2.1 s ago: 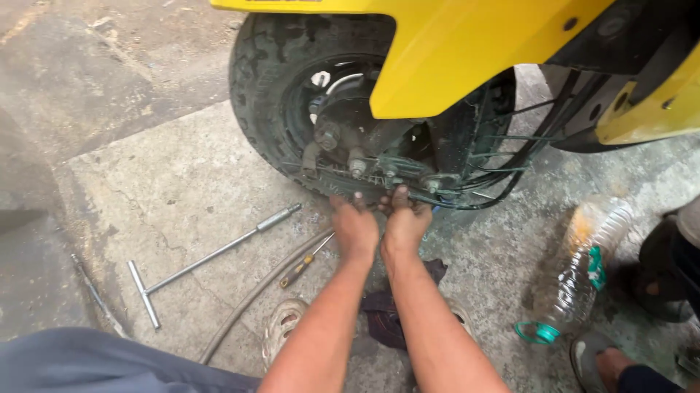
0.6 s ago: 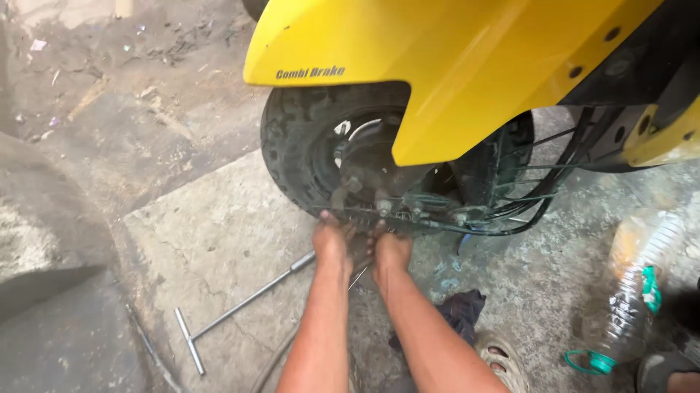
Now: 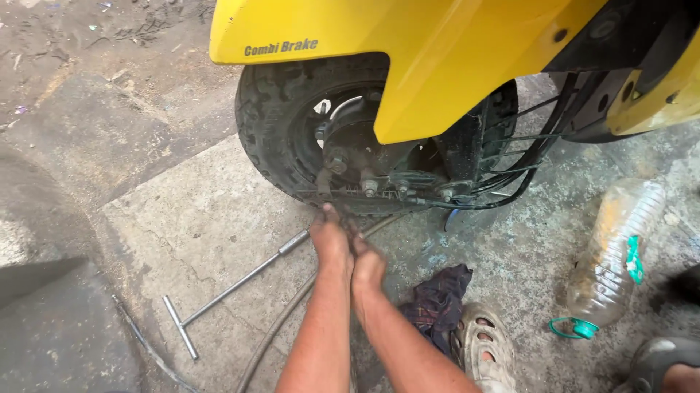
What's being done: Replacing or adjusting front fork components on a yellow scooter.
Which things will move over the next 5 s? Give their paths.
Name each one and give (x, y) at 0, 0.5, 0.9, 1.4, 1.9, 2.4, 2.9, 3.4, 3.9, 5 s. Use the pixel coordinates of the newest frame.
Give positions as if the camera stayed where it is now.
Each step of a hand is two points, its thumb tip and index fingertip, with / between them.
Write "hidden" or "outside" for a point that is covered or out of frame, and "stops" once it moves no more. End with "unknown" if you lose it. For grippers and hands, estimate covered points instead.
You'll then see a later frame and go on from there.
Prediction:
black brake cable with threaded rod end: (432, 203) (434, 206) (442, 196) (440, 203) (438, 202) (441, 196) (442, 203) (441, 212) (462, 220) (458, 206)
left hand: (326, 206)/(339, 203) (350, 216)/(347, 212) (331, 199)/(344, 193) (295, 181)/(302, 181) (303, 180)/(310, 180) (377, 185)/(371, 189) (375, 189)/(373, 189) (296, 178)/(284, 197) (287, 120)/(239, 118) (322, 193)/(316, 205)
right hand: (361, 231)/(355, 233) (411, 227)/(420, 227) (419, 212)/(424, 192) (416, 232)/(418, 198) (416, 211)/(433, 194) (416, 223)/(430, 190) (440, 226)/(439, 200) (469, 231)/(462, 215) (493, 224)/(475, 210) (481, 215)/(477, 208)

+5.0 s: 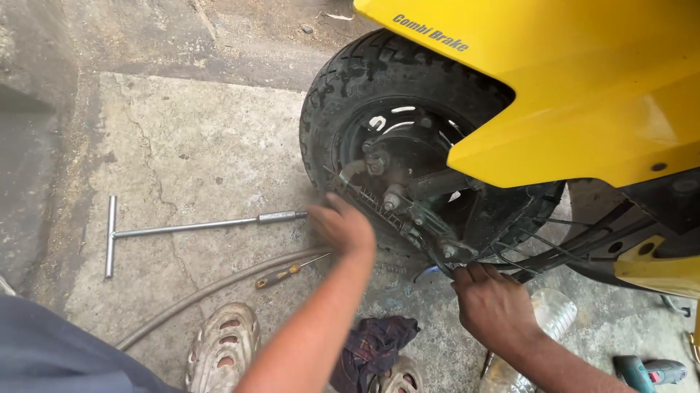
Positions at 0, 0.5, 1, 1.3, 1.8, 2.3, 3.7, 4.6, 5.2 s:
black brake cable with threaded rod end: (451, 273) (427, 255) (426, 255) (427, 252) (429, 246) (440, 264) (436, 259) stops
left hand: (333, 194)/(319, 201) (405, 243)/(403, 235) (399, 236)/(403, 228) (390, 221)/(399, 220) (401, 223)/(408, 221) (413, 246)/(412, 243) (374, 225)/(376, 225) (398, 214)/(396, 218) (389, 214)/(383, 203)
right hand: (467, 291)/(466, 283) (426, 295)/(415, 254) (406, 253)/(415, 232) (404, 233)/(415, 224) (419, 232)/(425, 234) (429, 241)/(429, 236) (446, 260)/(443, 257) (417, 247)/(423, 237) (420, 251)/(425, 242)

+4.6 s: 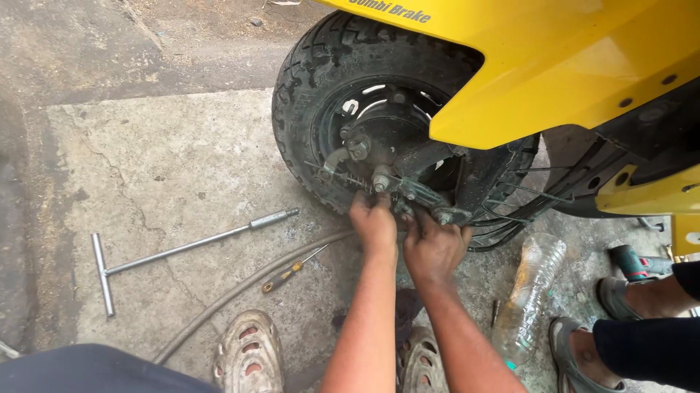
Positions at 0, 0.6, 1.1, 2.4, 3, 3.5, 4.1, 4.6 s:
metal coil spring: (354, 181) (355, 183) (337, 172) (334, 166) (271, 194) (352, 184) (344, 179) (369, 185)
black brake cable with threaded rod end: (432, 226) (428, 226) (423, 230) (415, 231) stops
left hand: (386, 190)/(385, 194) (377, 192)/(369, 182) (338, 163)/(312, 172) (345, 168)/(346, 175) (283, 179)/(270, 191) (372, 188)/(368, 186) (358, 186)/(345, 185) (379, 185)/(365, 180)
right hand: (411, 218)/(415, 208) (414, 221)/(417, 212) (406, 227)/(413, 213) (402, 232)/(416, 233) (408, 233)/(424, 231) (403, 229)/(420, 216) (406, 229)/(421, 224) (406, 227)/(421, 222)

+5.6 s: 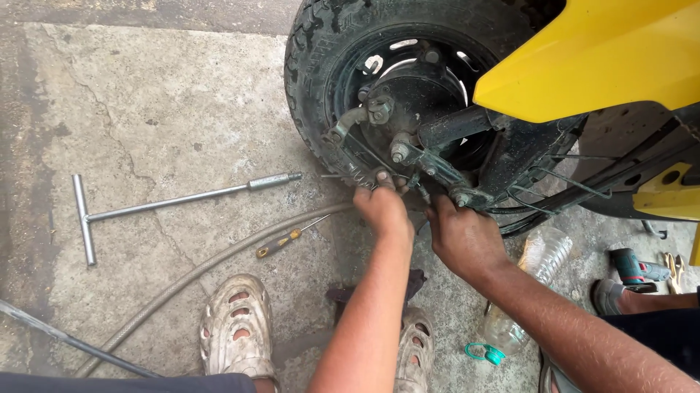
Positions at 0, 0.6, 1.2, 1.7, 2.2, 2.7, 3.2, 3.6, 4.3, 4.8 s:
metal coil spring: (359, 176) (338, 180) (388, 178) (366, 169) (356, 153) (348, 150) (330, 143) (328, 157) (358, 150) (346, 164)
left hand: (385, 170)/(387, 166) (356, 185)/(340, 177) (395, 179)/(389, 186) (386, 161)/(385, 162) (381, 149)/(368, 148) (370, 146)/(356, 136) (354, 121)/(357, 119) (351, 137)/(353, 131) (385, 144)/(382, 143) (369, 156)/(365, 152)
right hand: (431, 213)/(437, 202) (425, 213)/(438, 207) (426, 211)/(436, 205) (426, 218)/(439, 210) (428, 228)/(443, 225) (427, 227)/(441, 224) (424, 226)/(439, 221) (425, 225)/(441, 222) (426, 231)/(445, 221) (435, 204)/(430, 193)

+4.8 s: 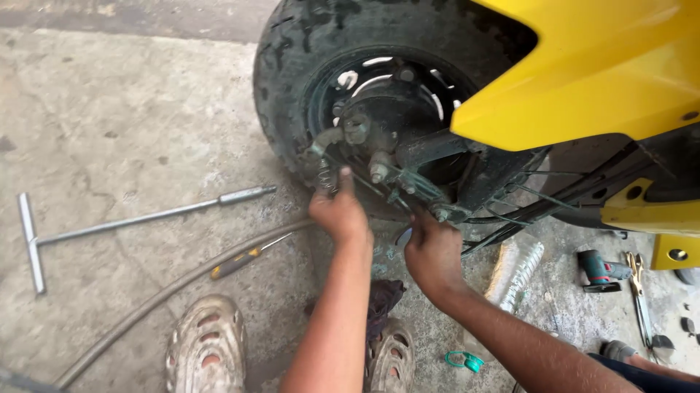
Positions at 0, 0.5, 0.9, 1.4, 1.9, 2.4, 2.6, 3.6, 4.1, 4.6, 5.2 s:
metal coil spring: (326, 178) (340, 132) (333, 133) (333, 132) (325, 138) (353, 185) (358, 186) (370, 193) (367, 194) (368, 205) (368, 195)
black brake cable with threaded rod end: (424, 221) (425, 220) (440, 234) (455, 241) (460, 307) (398, 264) stops
left hand: (349, 169)/(345, 165) (342, 121)/(333, 118) (347, 116)/(343, 117) (350, 116)/(344, 114) (338, 124)/(329, 118) (372, 180)/(362, 175) (378, 182)/(370, 171) (381, 198)/(375, 206) (381, 190)/(373, 197) (380, 211)/(371, 207) (377, 196)/(372, 196)
right hand: (417, 217)/(412, 205) (419, 213)/(416, 230) (438, 227)/(428, 245) (452, 239)/(440, 252) (447, 353)/(424, 336) (395, 220)/(402, 204) (396, 212)/(404, 209) (399, 221)/(403, 207) (397, 219)/(402, 202) (399, 219)/(403, 204) (397, 218)/(406, 195)

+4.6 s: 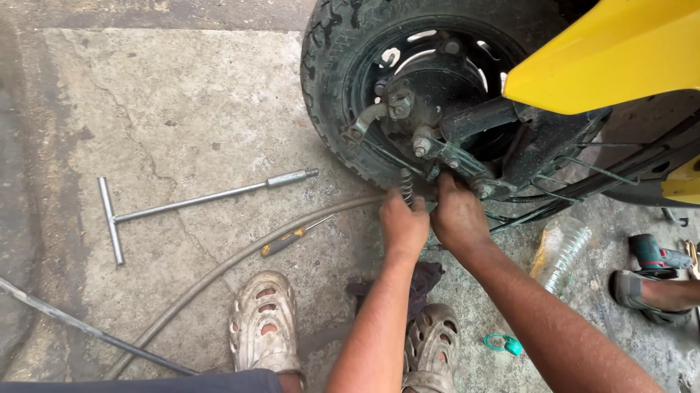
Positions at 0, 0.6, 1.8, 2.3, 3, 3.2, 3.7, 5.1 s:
yellow and black screwdriver: (297, 234) (297, 234) (297, 234) (295, 247) (433, 271) (435, 235) (424, 216) (450, 207)
second black brake cable with rod end: (430, 177) (429, 176) (437, 186) (428, 188) (440, 201) (441, 193) (438, 190) (432, 181)
left hand: (418, 193)/(408, 188) (416, 178)/(410, 178) (350, 162)/(340, 179) (359, 154)/(376, 164) (405, 171)/(413, 171) (401, 183)/(405, 176) (404, 177)/(408, 176) (402, 171)/(404, 172)
right hand: (437, 201)/(441, 186) (435, 199)/(445, 176) (348, 255)/(352, 244) (314, 257)/(292, 233) (454, 300)/(433, 268) (439, 253)/(442, 233) (433, 223)/(428, 210) (454, 207)/(468, 211)

